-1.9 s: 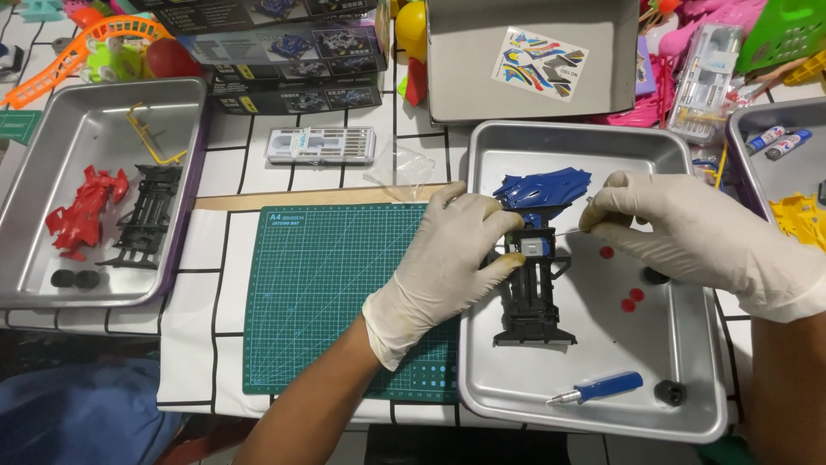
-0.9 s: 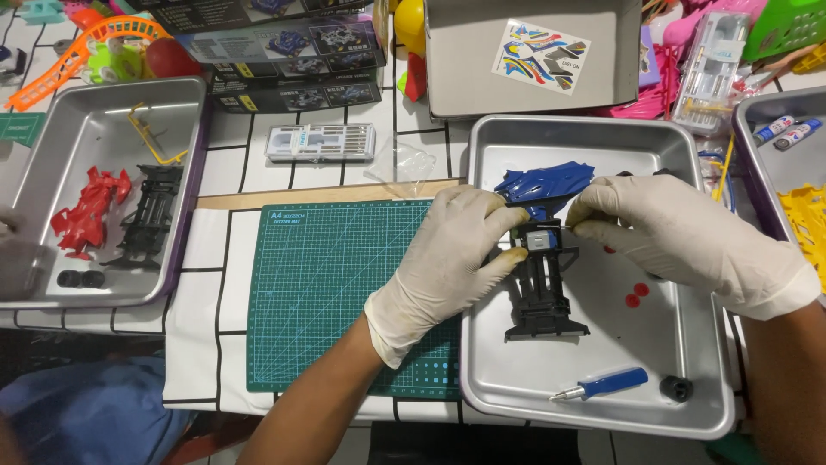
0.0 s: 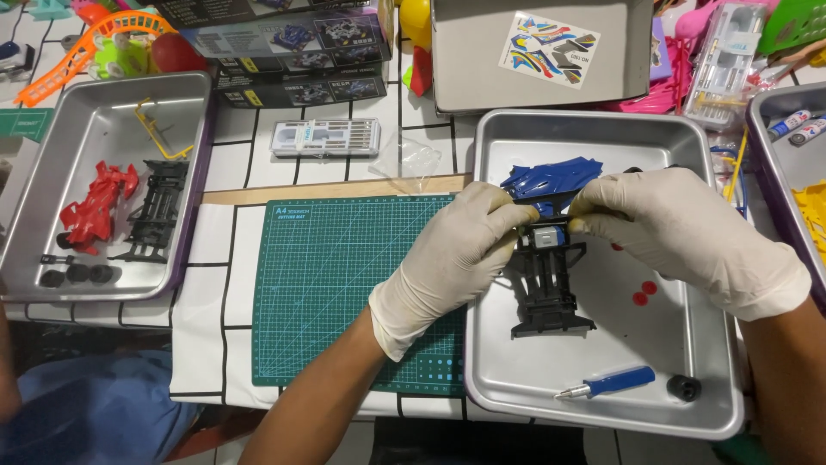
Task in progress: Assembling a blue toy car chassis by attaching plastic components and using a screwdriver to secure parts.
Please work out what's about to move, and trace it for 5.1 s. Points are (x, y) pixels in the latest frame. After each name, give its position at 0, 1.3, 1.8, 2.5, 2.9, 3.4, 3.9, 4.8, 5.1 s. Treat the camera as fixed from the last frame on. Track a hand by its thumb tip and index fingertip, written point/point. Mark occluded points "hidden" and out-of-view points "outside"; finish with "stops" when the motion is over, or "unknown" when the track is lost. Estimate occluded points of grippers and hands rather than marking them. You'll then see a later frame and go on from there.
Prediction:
black toy car chassis: (546, 269) (540, 268) (535, 260) (525, 242) (528, 241) (525, 234) stops
thin metal axle rod: (559, 220) (553, 221) (551, 215) (543, 201) stops
left hand: (507, 235)/(533, 212) (517, 234)/(527, 216) (513, 221)/(529, 215) (521, 220)/(526, 175) (496, 212)/(501, 146) (503, 207)/(507, 181) (512, 209)/(515, 183) (506, 205)/(506, 188) (504, 207)/(502, 190)
right hand: (585, 227)/(573, 217) (580, 227)/(572, 217) (577, 221)/(569, 207) (568, 206)/(561, 193) (570, 201)/(566, 192) (572, 198)/(571, 187) (573, 196)/(570, 185) (578, 195)/(576, 187) (578, 192)/(575, 186)

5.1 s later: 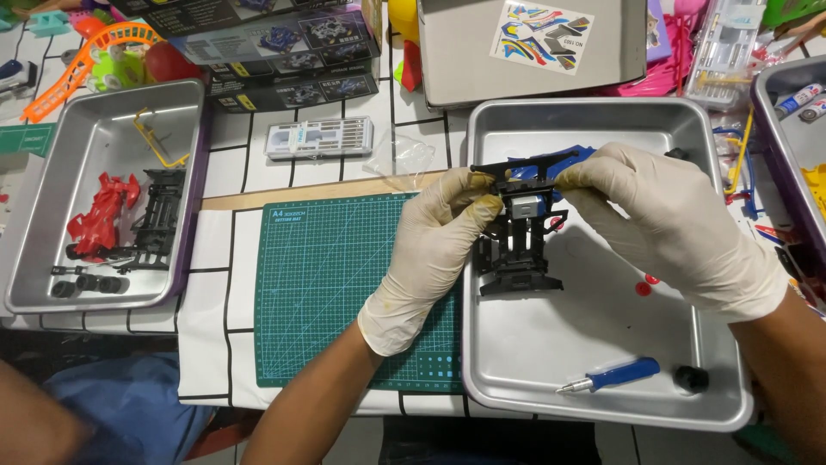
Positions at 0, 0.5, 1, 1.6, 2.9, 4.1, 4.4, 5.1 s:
black toy car chassis: (520, 229) (528, 227) (532, 226) (539, 227) (531, 228) stops
left hand: (498, 202)/(495, 185) (494, 204)/(498, 177) (503, 209)/(507, 180) (506, 212)/(516, 179) (507, 214)/(515, 170) (499, 208)/(506, 170) (499, 210)/(503, 172) (497, 210)/(497, 176)

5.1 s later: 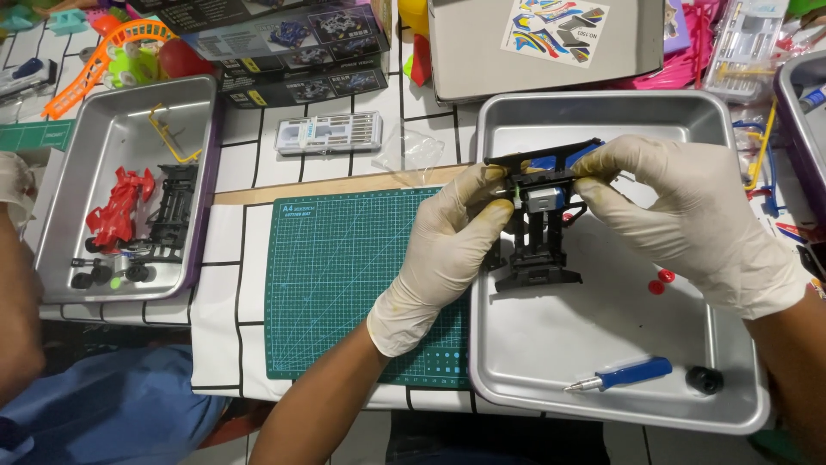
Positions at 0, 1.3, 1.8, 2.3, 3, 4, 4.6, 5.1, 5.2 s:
black toy car chassis: (539, 218) (535, 217) (482, 173) (471, 166) (512, 196) (553, 235) stops
black toy wheel: hidden hidden hidden (646, 161) (619, 142) (591, 162) stops
thin metal axle rod: (550, 183) (544, 179) (463, 130) (447, 121) (501, 156) (546, 192) stops
left hand: (507, 206)/(506, 172) (504, 202)/(499, 163) (441, 160)/(428, 125) (423, 151)/(413, 119) (479, 182)/(472, 151) (517, 224)/(503, 182) stops
right hand: (586, 180)/(583, 169) (586, 176)/(581, 163) (573, 197)/(560, 179) (686, 154)/(679, 146) (631, 156)/(623, 135) (602, 173)/(598, 152) (597, 177)/(594, 155) stops

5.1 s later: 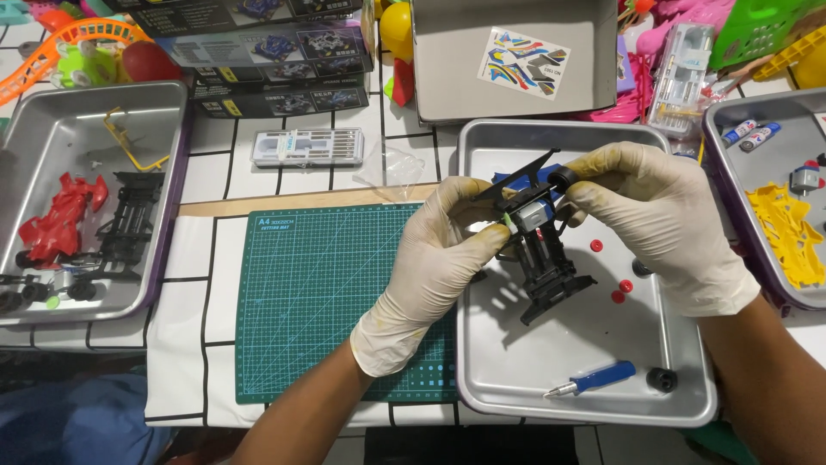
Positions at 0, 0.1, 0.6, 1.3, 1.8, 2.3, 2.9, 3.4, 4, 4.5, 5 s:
black toy car chassis: (538, 242) (540, 242) (545, 241) (546, 248) (544, 248) (540, 245) (534, 248) (502, 219) (520, 215) (528, 211) (517, 167)
black toy wheel: (563, 180) (562, 179) (559, 178) (560, 181) (560, 180) (557, 183) (560, 191) (492, 161) (482, 166) (503, 168) (460, 145)
black toy wheel: hidden hidden hidden hidden hidden hidden hidden (624, 170) (522, 252) (510, 285) (524, 230)
thin metal axle rod: (530, 203) (531, 202) (535, 202) hidden hidden hidden (523, 203) (472, 183) (478, 203) hidden hidden
left hand: (508, 232)/(495, 195) (509, 233)/(496, 197) (513, 232)/(513, 184) (513, 237)/(524, 192) (511, 234)/(517, 188) (515, 236)/(519, 186) (496, 211)/(514, 188) (453, 187)/(457, 171) (464, 198)/(466, 174) (478, 212)/(463, 191) (463, 193)/(431, 148)
right hand: (571, 193)/(569, 175) (570, 193)/(569, 174) (570, 191)/(569, 173) (572, 195)/(568, 176) (569, 197)/(567, 176) (566, 199)/(561, 177) (583, 194)/(579, 160) (615, 182)/(623, 172) (532, 257)/(523, 231) (512, 286)/(499, 273) (529, 237)/(527, 213)

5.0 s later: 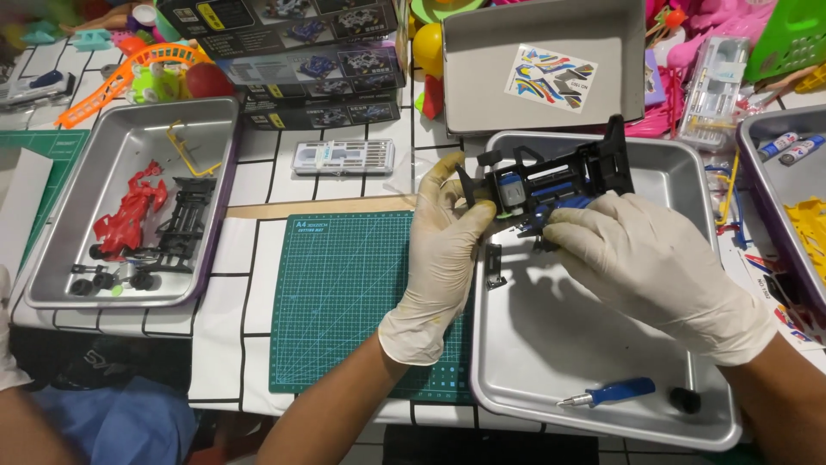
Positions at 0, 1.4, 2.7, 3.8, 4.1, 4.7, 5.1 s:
black toy wheel: (489, 159) (483, 179) (489, 186) stops
left hand: (491, 205)/(461, 162) (504, 215)/(483, 171) (513, 223)/(487, 188) (510, 225)/(485, 183) (516, 224)/(501, 166) (513, 218)/(499, 168) (513, 219)/(494, 167)
right hand: (556, 249)/(553, 226) (560, 237)/(548, 226) (559, 237)/(555, 221) (554, 243)/(550, 221) (561, 238)/(553, 221) (564, 238)/(560, 227) (555, 232)/(558, 222)

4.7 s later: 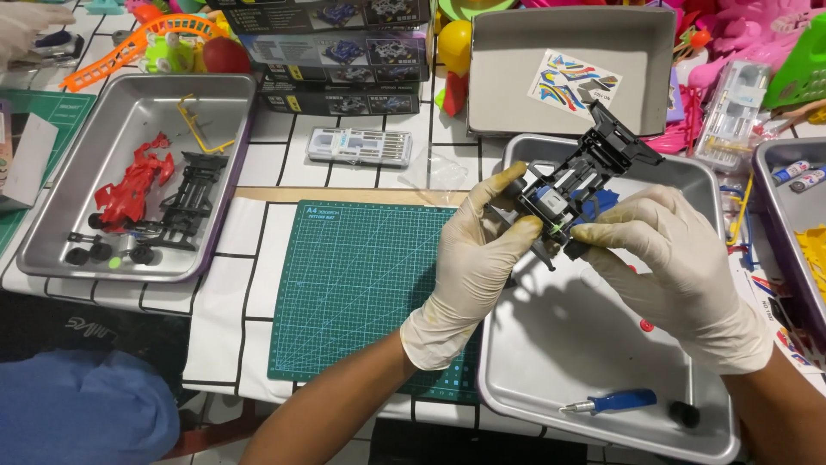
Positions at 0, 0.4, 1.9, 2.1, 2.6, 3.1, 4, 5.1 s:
black toy car chassis: (577, 181) (569, 180) (591, 250) (587, 250) (583, 250) (593, 257) (594, 258) (587, 251)
black toy wheel: (514, 187) (511, 187) (578, 212) hidden hidden hidden hidden hidden
black toy wheel: (576, 248) (573, 242) (567, 287) (566, 289) (572, 288) (575, 291) (579, 290) (570, 284)
left hand: (536, 219)/(525, 167) (535, 219)/(520, 166) (556, 252)/(551, 180) (560, 254)/(551, 184) (562, 258)/(547, 185) (566, 261)/(554, 190) (570, 265)/(559, 200) (571, 262)/(557, 197)
right hand: (584, 242)/(583, 230) (576, 235)/(581, 225) (562, 304)/(591, 185) (551, 294)/(577, 185) (544, 294)/(571, 192) (544, 286)/(576, 195) (548, 284)/(574, 207) (560, 278)/(574, 204)

